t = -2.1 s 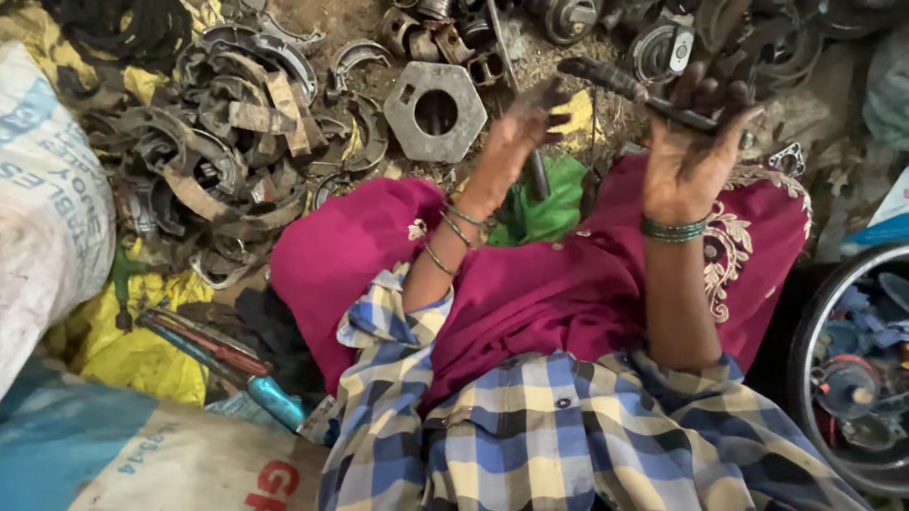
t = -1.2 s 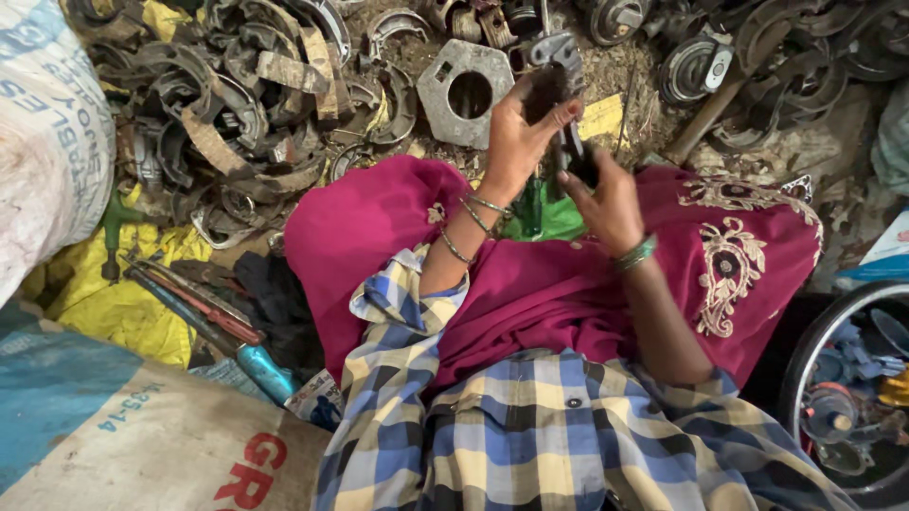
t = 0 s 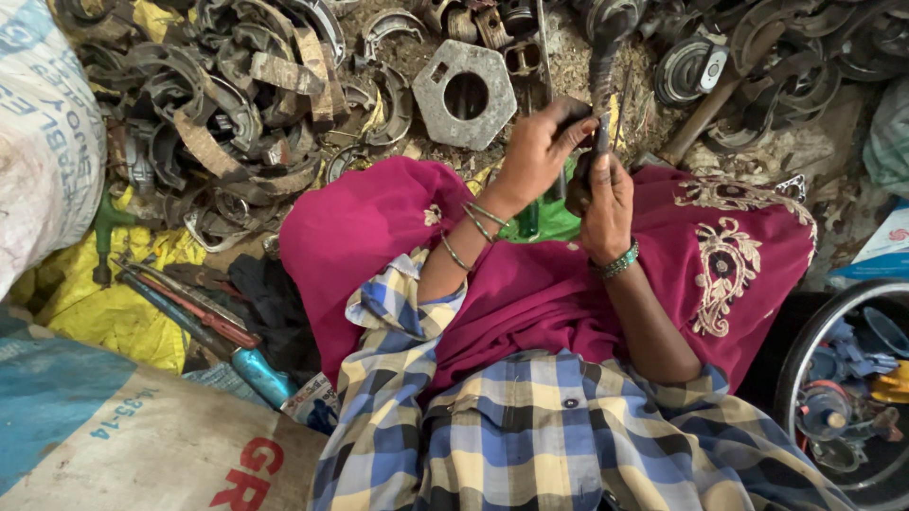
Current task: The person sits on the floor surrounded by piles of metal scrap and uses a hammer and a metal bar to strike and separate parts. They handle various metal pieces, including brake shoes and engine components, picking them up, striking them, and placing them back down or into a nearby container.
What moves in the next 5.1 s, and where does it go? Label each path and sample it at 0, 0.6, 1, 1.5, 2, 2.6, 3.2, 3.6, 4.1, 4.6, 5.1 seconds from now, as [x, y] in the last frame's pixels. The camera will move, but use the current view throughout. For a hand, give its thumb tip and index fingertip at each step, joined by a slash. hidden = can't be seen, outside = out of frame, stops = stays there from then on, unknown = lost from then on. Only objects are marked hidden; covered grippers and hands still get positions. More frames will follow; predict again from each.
dark bent metal lever: [601, 99] [572, 106] [581, 113] [592, 110] [569, 109] [584, 116] [577, 115] [600, 115] [582, 120] [574, 141] [566, 141]
left hand: [593, 128]/[589, 118] [574, 122]/[562, 121] [604, 158]/[586, 147] [577, 139]/[580, 142] [587, 128]/[575, 126] [596, 146]/[578, 146] [591, 142]/[576, 146] [575, 140]/[583, 115] [580, 142]/[601, 120] [567, 123]/[573, 109] [557, 151]/[571, 118]
right hand: [607, 157]/[588, 172] [582, 154]/[595, 150] [580, 175]/[591, 155] [588, 174]/[576, 160] [583, 161]/[587, 161] [611, 148]/[602, 165] [599, 137]/[603, 138] [620, 133]/[608, 153] [603, 151]/[596, 162] [580, 156]/[591, 155] [586, 164]/[602, 151]

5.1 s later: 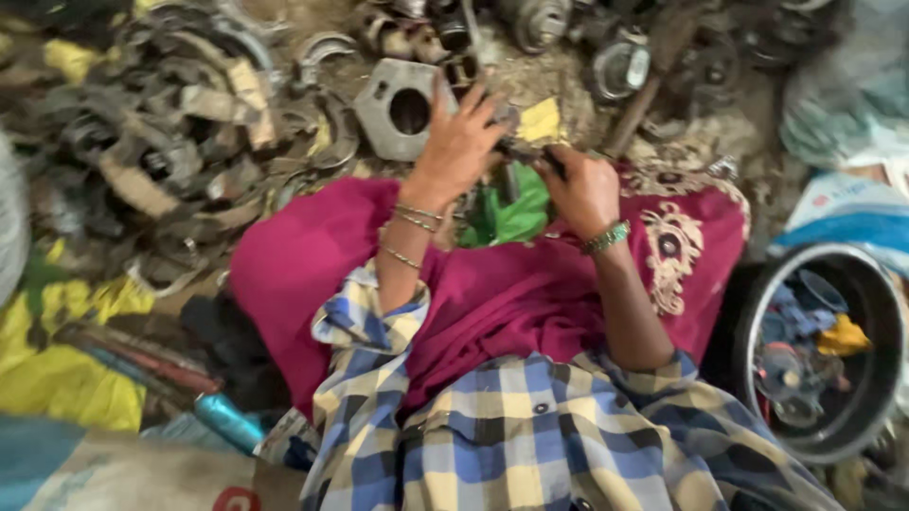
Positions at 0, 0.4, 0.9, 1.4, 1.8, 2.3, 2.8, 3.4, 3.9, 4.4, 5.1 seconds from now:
dark bent metal lever: [514, 145] [531, 149] [502, 146] [498, 136] [529, 142] [499, 157] [558, 116] [542, 120] [479, 124] [423, 116] [427, 105]
long curved metal bar: [479, 64] [479, 64] [479, 64] [479, 64] [479, 64] [479, 64] [479, 64] [479, 64] [479, 64] [486, 90] [498, 69]
small reddish-brown scrap piece: hidden hidden [511, 102] [481, 89] [515, 113] [371, 49] hidden hidden hidden hidden hidden
left hand: [507, 155]/[515, 123] [516, 132]/[525, 124] [497, 106]/[490, 100] [486, 90]/[478, 88] [518, 118]/[524, 101] [394, 57]/[412, 77] [458, 170]/[453, 158] [465, 54]/outside [471, 166]/[456, 147] [425, 132]/[408, 126] [428, 146]/[414, 144]
right hand: [536, 165]/[549, 151] [545, 163]/[539, 170] [521, 179]/[521, 174] [507, 171]/[518, 155] [529, 165]/[539, 157] [517, 176]/[523, 165] [552, 134]/[557, 127] [519, 135]/[510, 132] [478, 136]/[465, 134] [477, 138]/[503, 110] [489, 127]/[504, 111]

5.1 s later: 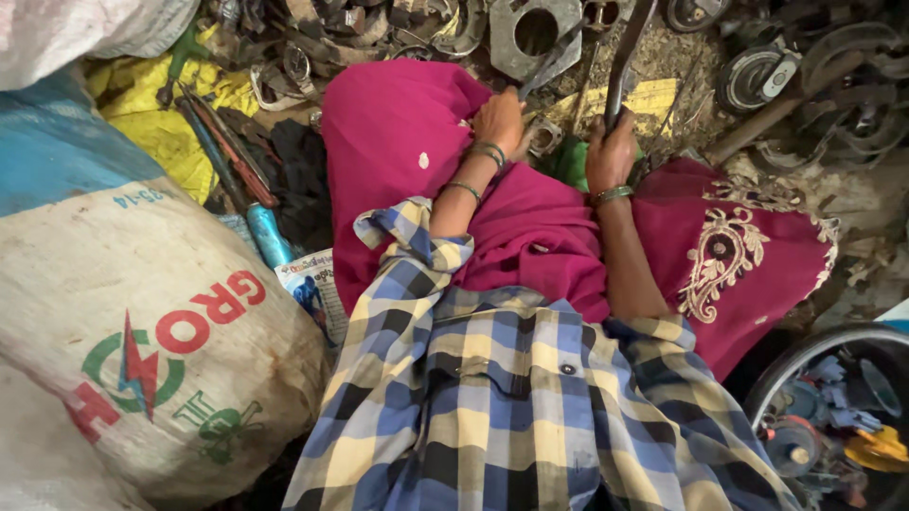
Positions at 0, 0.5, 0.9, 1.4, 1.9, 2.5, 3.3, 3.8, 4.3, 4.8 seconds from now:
long curved metal bar: [632, 35] [582, 47] [589, 47] [595, 53] [601, 55] [686, 69] [590, 62] [597, 65] [612, 61] [636, 54]
left hand: [532, 102]/[520, 96] [536, 93]/[525, 95] [539, 108]/[527, 99] [539, 112]/[528, 103] [544, 117]/[530, 105] [543, 126]/[527, 112] [532, 101]/[527, 103] [526, 101]/[527, 107] [538, 113]/[528, 109] [537, 114]/[527, 112]
right hand: [597, 105]/[619, 95] [578, 132]/[599, 131] [584, 132]/[605, 132] [592, 135]/[623, 117] [590, 133]/[614, 126] [610, 121]/[634, 110] [587, 142]/[609, 134] [589, 138]/[611, 129] [591, 131]/[616, 126] [600, 124]/[621, 121]

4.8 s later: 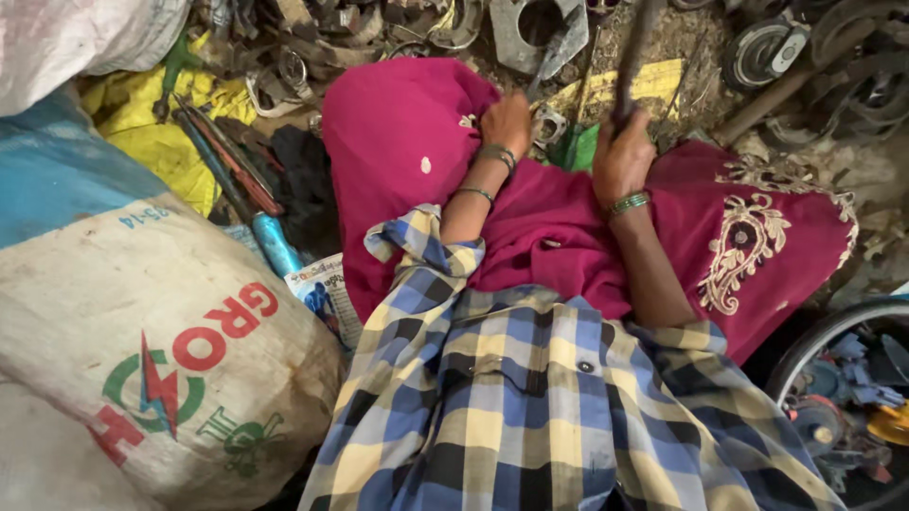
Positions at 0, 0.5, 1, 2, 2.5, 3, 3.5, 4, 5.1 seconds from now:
dark bent metal lever: [551, 54] [550, 54] [548, 57] [549, 52] [547, 55] [547, 56] [546, 58] [498, 95] [467, 103]
long curved metal bar: [639, 35] [660, 36] [661, 35] [661, 30] [672, 38] [631, 40] [600, 48] [518, 73] [476, 63]
left hand: [538, 102]/[528, 101] [538, 102]/[525, 98] [542, 114]/[525, 105] [544, 115]/[523, 106] [546, 111]/[522, 102] [537, 103]/[522, 106] [549, 115]/[523, 108] [518, 123]/[484, 123] [469, 131]/[451, 132]
right hand: [603, 109]/[625, 105] [607, 102]/[632, 97] [608, 104]/[632, 96] [603, 105]/[623, 100] [609, 103]/[630, 100] [595, 117]/[610, 111] [584, 124]/[606, 111] [537, 153]/[546, 144] [509, 160]/[519, 149]

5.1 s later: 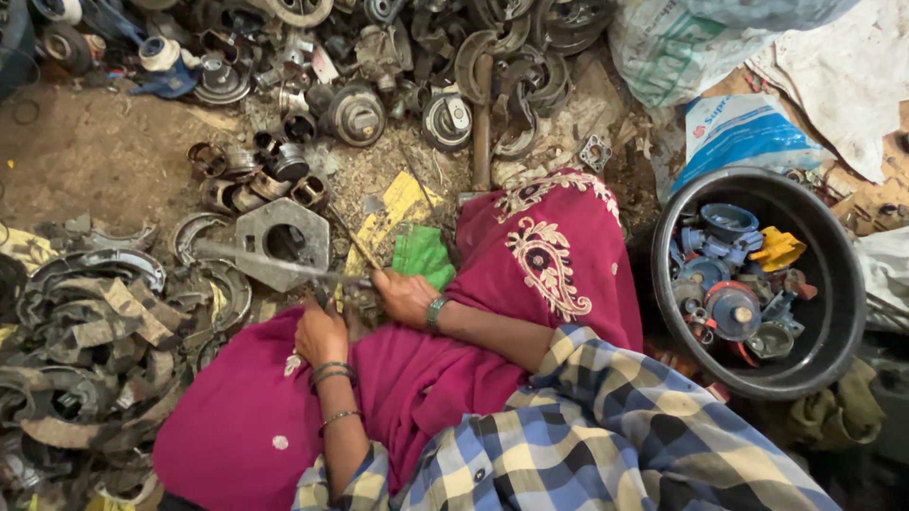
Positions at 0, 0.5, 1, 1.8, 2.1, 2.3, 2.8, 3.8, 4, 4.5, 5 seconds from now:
dark bent metal lever: [313, 281] [314, 276] [300, 258] [415, 215] [380, 247] [375, 249] [381, 243] [379, 244] [376, 243] [371, 240] [465, 151]
long curved metal bar: [284, 265] [294, 253] [372, 201] [370, 215] stops
small dark metal fitting: hidden hidden hidden hidden [351, 238] [349, 239] [358, 236] [355, 228] [351, 227] [342, 239] [326, 240]
left hand: [332, 298]/[320, 310] [331, 293]/[319, 304] [313, 268]/[304, 274] [397, 244]/[388, 253] [373, 234]/[364, 230] [368, 234]/[363, 233] [379, 236]/[371, 235] [357, 242]/[351, 246] [351, 238]/[350, 234] [360, 238]/[362, 222] [341, 235]/[334, 224]
right hand: [378, 293]/[377, 279] [380, 284]/[381, 273] [380, 249]/[397, 240] [413, 228]/[409, 218] [391, 260]/[388, 247] [385, 266]/[385, 256] [387, 261]/[383, 245] [388, 263]/[386, 258] [390, 262]/[384, 263] [392, 262]/[392, 272] [479, 175]/[472, 160]

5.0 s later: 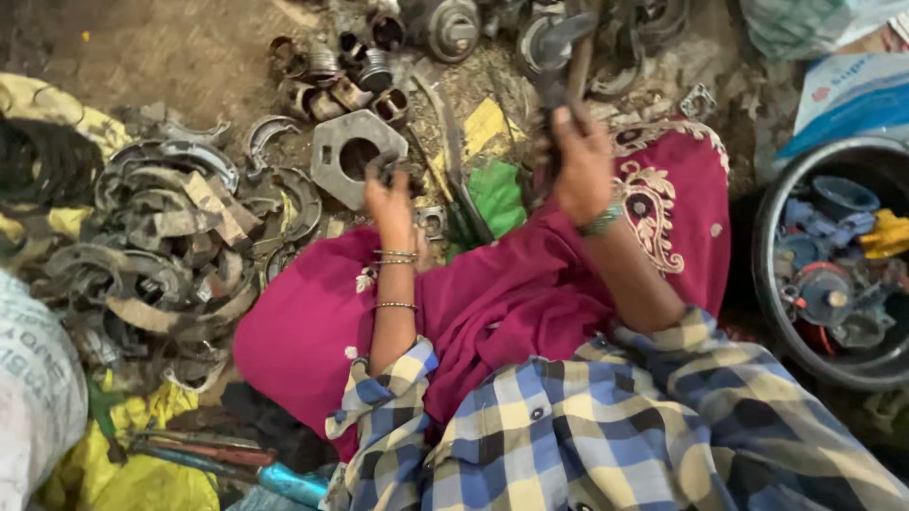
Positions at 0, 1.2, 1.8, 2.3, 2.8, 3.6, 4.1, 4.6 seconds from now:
small dark metal fitting: [384, 169] [399, 171] [424, 180] [393, 131] [361, 143] [341, 153] [350, 154] [353, 153]
left hand: [400, 166]/[394, 153] [407, 168]/[407, 154] [445, 180]/[441, 164] [412, 124]/[389, 117] [369, 119]/[345, 114] [353, 132]/[328, 125] [362, 134]/[338, 127] [371, 136]/[352, 127]
right hand: [562, 117]/[557, 100] outside [470, 209]/[465, 174] [495, 198]/[483, 178] unknown

